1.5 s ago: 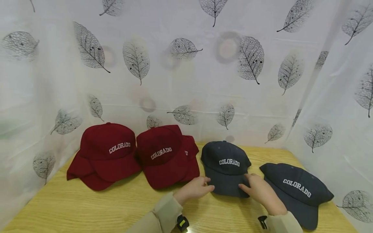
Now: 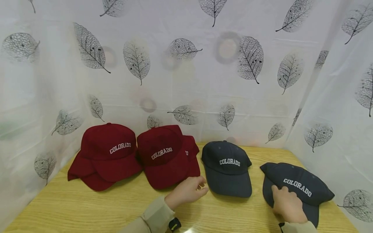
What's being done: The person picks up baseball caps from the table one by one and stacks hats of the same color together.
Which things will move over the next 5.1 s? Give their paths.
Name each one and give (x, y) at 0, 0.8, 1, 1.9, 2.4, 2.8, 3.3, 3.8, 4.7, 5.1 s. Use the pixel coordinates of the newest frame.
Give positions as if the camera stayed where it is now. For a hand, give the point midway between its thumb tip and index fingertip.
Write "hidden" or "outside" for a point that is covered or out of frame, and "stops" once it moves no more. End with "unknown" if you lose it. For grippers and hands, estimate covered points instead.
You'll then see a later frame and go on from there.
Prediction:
navy Colorado baseball cap: (296, 187) (295, 182) (293, 180) (269, 152) (245, 143) (234, 146) (228, 153) (226, 154) (223, 163) (223, 164)
left hand: (207, 188) (208, 191) (208, 191) (209, 192) (209, 193) (209, 193) (209, 194) stops

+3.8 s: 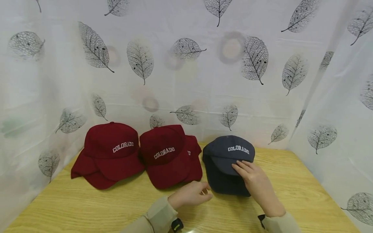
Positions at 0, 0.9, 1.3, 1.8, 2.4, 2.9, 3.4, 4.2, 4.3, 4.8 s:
navy Colorado baseball cap: (230, 155) (226, 164) (226, 165) (226, 166) (227, 166) (226, 166) (225, 165) (230, 169) stops
left hand: (212, 196) (212, 197) (211, 197) (211, 195) (211, 185) (211, 182) (211, 181) (213, 184) stops
right hand: (236, 168) (226, 186) (226, 190) (227, 192) (245, 184) (245, 183) (243, 183) (250, 188) stops

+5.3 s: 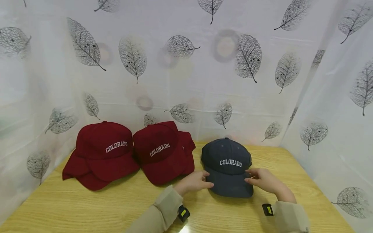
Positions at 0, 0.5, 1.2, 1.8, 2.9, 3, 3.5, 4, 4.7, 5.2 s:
red Colorado baseball cap: (160, 153) (160, 153) (160, 153) (160, 153) (159, 152) (159, 151) (161, 142) (162, 137) (178, 157) (177, 179)
left hand: (211, 181) (200, 175) (177, 171) (174, 171) (175, 169) (174, 168) (171, 153) (163, 144) (171, 165) (189, 198)
right hand: (244, 177) (232, 170) (216, 167) (218, 168) (224, 172) stops

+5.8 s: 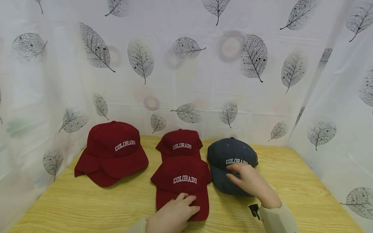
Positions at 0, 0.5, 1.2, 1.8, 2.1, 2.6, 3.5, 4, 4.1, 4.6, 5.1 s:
red Colorado baseball cap: (182, 186) (182, 189) (182, 189) (183, 190) (185, 192) (186, 193) stops
left hand: (194, 220) (194, 221) (174, 163) (166, 160) (166, 162) (167, 162) (172, 161) (175, 163) stops
right hand: (226, 173) (224, 173) (217, 176) (215, 177) (215, 178) (215, 178) (204, 162) (199, 165) (199, 166) (196, 173) (198, 170)

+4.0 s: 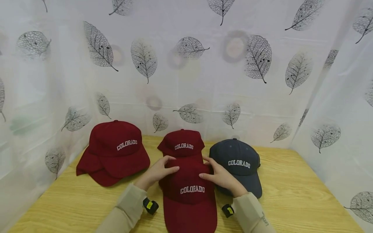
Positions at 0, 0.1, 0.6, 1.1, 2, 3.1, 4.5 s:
left hand: (177, 164) (177, 163) (178, 162) (178, 162) (178, 163) (171, 166) (169, 162)
right hand: (201, 166) (201, 167) (198, 174) (200, 170) (203, 170) (213, 170) (215, 169)

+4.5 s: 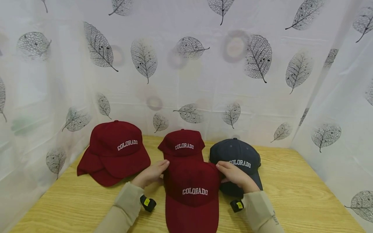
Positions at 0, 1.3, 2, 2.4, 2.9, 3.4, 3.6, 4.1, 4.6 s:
red Colorado baseball cap: (192, 195) (194, 195) (195, 197) (195, 197) (195, 198) (192, 195) (190, 192) (188, 187) (189, 187)
red Colorado baseball cap: (182, 146) (182, 146) (183, 146) (183, 146) (183, 144) (184, 140) (184, 135) (183, 131) (182, 136)
left hand: (170, 162) (172, 164) (178, 162) (179, 164) (179, 153) (174, 141) (171, 138) (164, 142) (161, 146)
right hand: (215, 169) (216, 169) (215, 170) (215, 170) (214, 170) (214, 168) (214, 163) (214, 160) (216, 156)

